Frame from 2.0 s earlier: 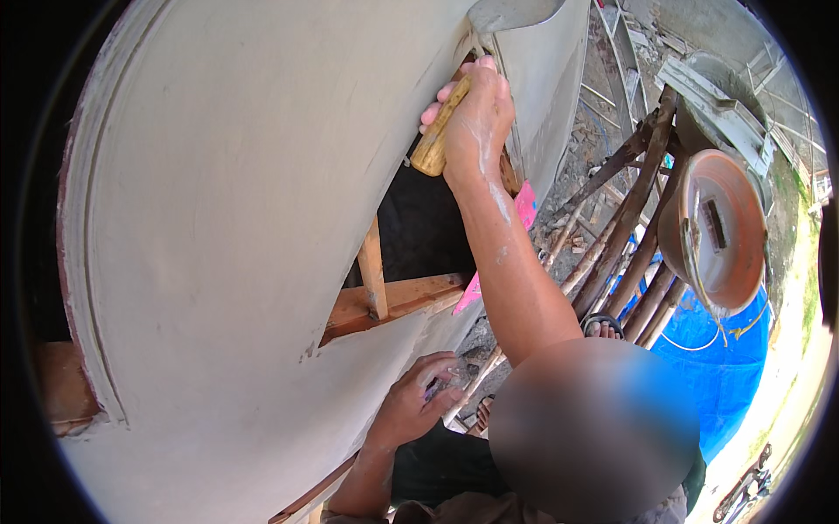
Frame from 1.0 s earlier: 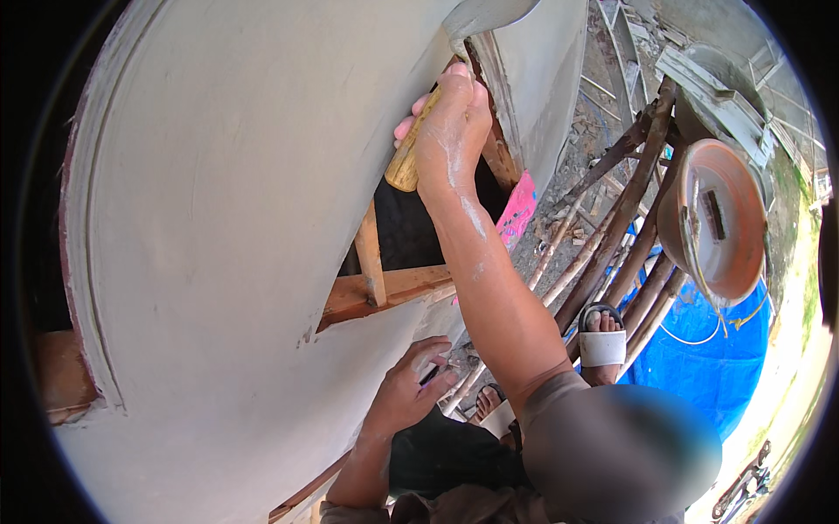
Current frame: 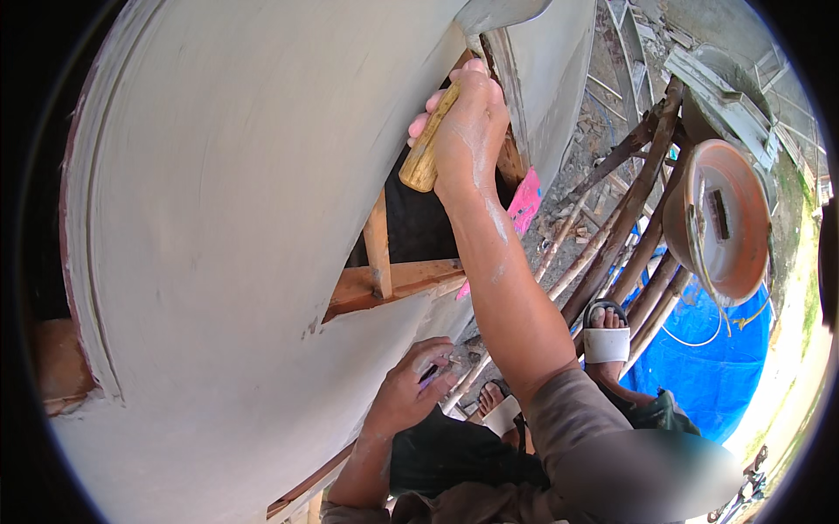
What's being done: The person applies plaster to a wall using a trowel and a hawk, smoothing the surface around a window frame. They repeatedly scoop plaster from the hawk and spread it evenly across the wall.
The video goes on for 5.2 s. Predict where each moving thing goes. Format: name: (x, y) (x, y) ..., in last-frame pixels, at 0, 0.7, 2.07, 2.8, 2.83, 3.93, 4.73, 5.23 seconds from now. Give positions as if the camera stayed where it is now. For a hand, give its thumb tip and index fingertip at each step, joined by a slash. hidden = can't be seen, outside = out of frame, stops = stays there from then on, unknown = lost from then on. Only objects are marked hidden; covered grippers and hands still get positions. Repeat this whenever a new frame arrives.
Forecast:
pointed steel trowel with wooden handle: (475, 46) (488, 136) (494, 115) (514, 125) (515, 122) (573, 85) (577, 86) (573, 75)
left hand: (455, 377)/(449, 347) (451, 384)/(445, 352) (456, 72)/(465, 82) (473, 86)/(477, 97) (474, 84)/(478, 95) (518, 14)/(521, 37) (512, 19)/(515, 44) (509, 6)/(510, 32)
right hand: (475, 65)/(448, 79) (487, 164)/(458, 174) (513, 157)/(476, 167) (528, 160)/(491, 174) (531, 164)/(493, 177) (599, 169)/(601, 135) (612, 172)/(615, 136) (607, 158)/(609, 127)

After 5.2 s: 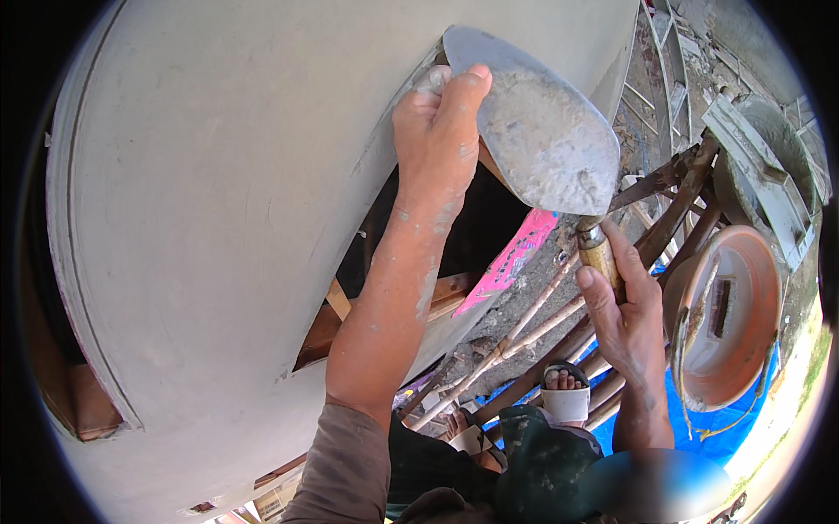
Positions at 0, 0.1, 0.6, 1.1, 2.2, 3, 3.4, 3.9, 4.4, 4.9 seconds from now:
pointed steel trowel with wooden handle: (557, 164) (556, 163) (544, 183) (577, 237) (472, 88) (470, 77) (463, 90) (430, 150) (437, 129) (397, 195)
left hand: (477, 64)/(478, 103) (477, 65)/(477, 104) (458, 89)/(457, 132) (475, 172)/(489, 179) (348, 453)/(328, 427) stops
right hand: (580, 271)/(600, 221) (581, 272)/(599, 223) (568, 299)/(592, 244) (564, 326)/(585, 294) (467, 112)/(448, 122) (462, 99)/(446, 107) (449, 115)/(432, 123) (419, 180)/(406, 185) (424, 155)/(411, 159) (383, 225)/(375, 227)

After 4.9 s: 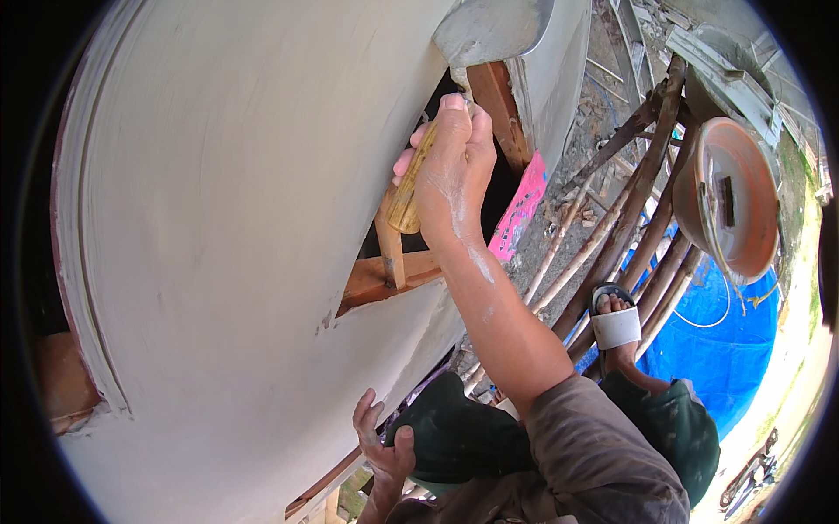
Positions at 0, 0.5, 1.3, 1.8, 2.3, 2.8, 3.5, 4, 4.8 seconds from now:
pointed steel trowel with wooden handle: (463, 72) (468, 127) (465, 65) (434, 129) (476, 84) (487, 40) (472, 49) (451, 89) (417, 161)
left hand: (410, 428)/(377, 404) (411, 434)/(377, 410) (406, 433)/(374, 409) (401, 435)/(370, 410) (396, 443)/(368, 414) stops
right hand: (455, 95)/(434, 115) (465, 154)/(446, 157) (457, 89)/(441, 103) (427, 165)/(409, 170) (472, 115)/(452, 124) (483, 61)/(465, 69) (470, 72)/(446, 91) (447, 116)/(426, 132) (411, 198)/(394, 202)

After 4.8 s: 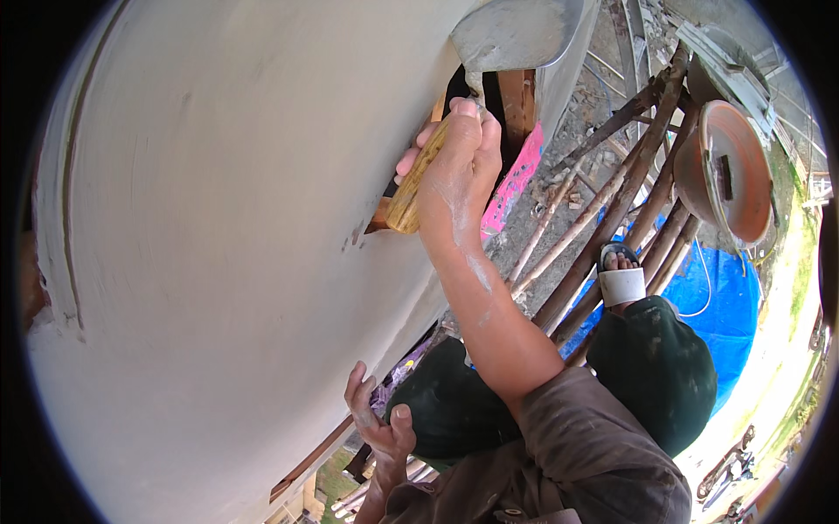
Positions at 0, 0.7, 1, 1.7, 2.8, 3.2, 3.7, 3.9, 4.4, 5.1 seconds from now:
pointed steel trowel with wooden handle: (478, 72) (676, 30) (697, 127) (552, 208) (529, 267) (503, 280) (496, 270) stops
left hand: (404, 410)/(369, 377) (465, 364)/(443, 329) (467, 316)/(454, 292) (426, 329)/(410, 321) (429, 287)/(437, 276) (476, 254)/(475, 255) (464, 244)/(475, 251) (462, 245)/(472, 253) (461, 248)/(473, 255) (456, 250)/(468, 257)
right hand: (471, 103)/(444, 113) (682, 59)/(688, 71) (708, 145)/(713, 146) (583, 213)/(575, 190) (568, 301)/(575, 282) (533, 288)/(537, 282) (517, 273)/(527, 265) (517, 271)/(526, 264) (520, 272)/(528, 260) (524, 276)/(533, 267)

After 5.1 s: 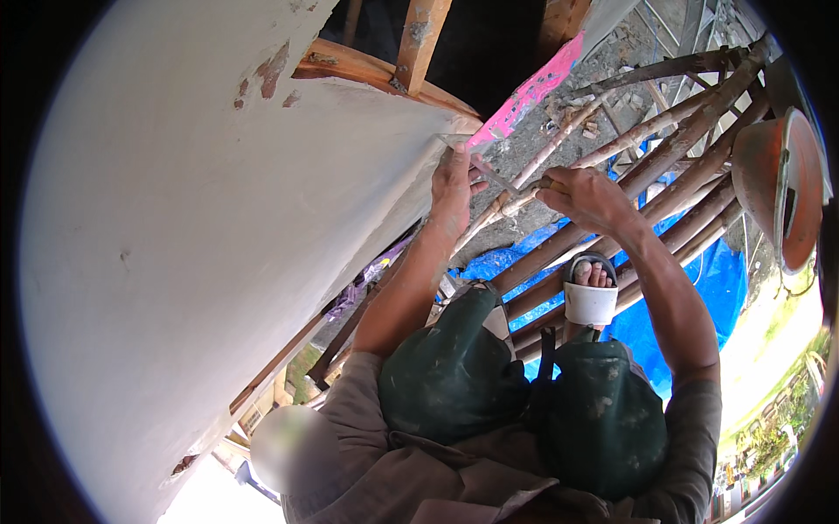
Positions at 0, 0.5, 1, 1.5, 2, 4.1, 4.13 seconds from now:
pointed steel trowel with wooden handle: (498, 181) (498, 182) (501, 200) (493, 186) (492, 180) (491, 196) (491, 196)
left hand: (458, 143)/(471, 154) (454, 145)/(467, 153) (475, 164)/(479, 162) (461, 150)/(476, 155) (454, 146)/(475, 156) (465, 152)/(472, 157) (465, 153)/(472, 158)
right hand: (542, 195)/(553, 186) (549, 202)/(561, 191) (555, 231)/(565, 225) (547, 220)/(554, 212) (549, 211)/(558, 203) (519, 221)/(536, 219) (519, 222)/(536, 221)

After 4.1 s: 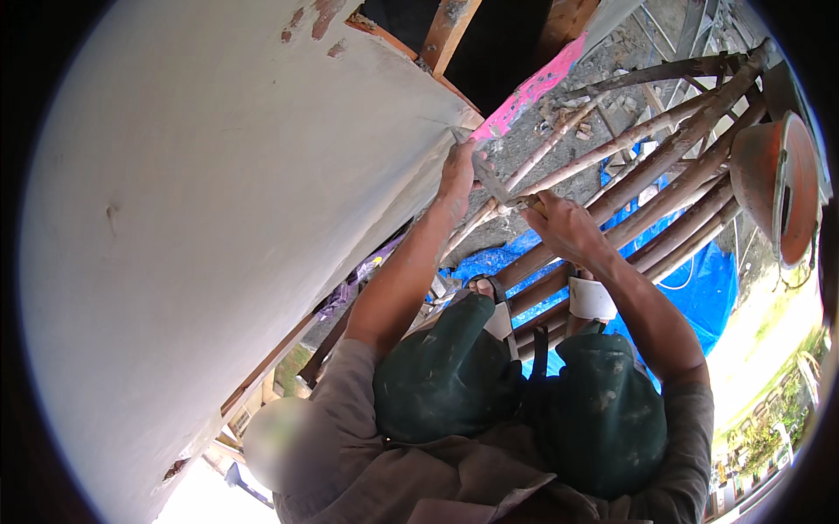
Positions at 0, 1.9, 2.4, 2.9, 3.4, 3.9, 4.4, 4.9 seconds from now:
pointed steel trowel with wooden handle: (494, 186) (668, 211) stops
white rectangular plastering float: hidden hidden hidden (804, 153) (406, 196) (370, 171) (388, 158) (387, 148)
left hand: (471, 141)/(477, 147) (471, 198)/(467, 185) (487, 226)/(468, 202) (561, 251)/(546, 209) (475, 231)/(465, 217) (413, 171)/(416, 174) (425, 158)/(422, 166) (429, 152)/(422, 158)
right hand: (527, 210)/(543, 210) (779, 182)/(795, 184) unknown

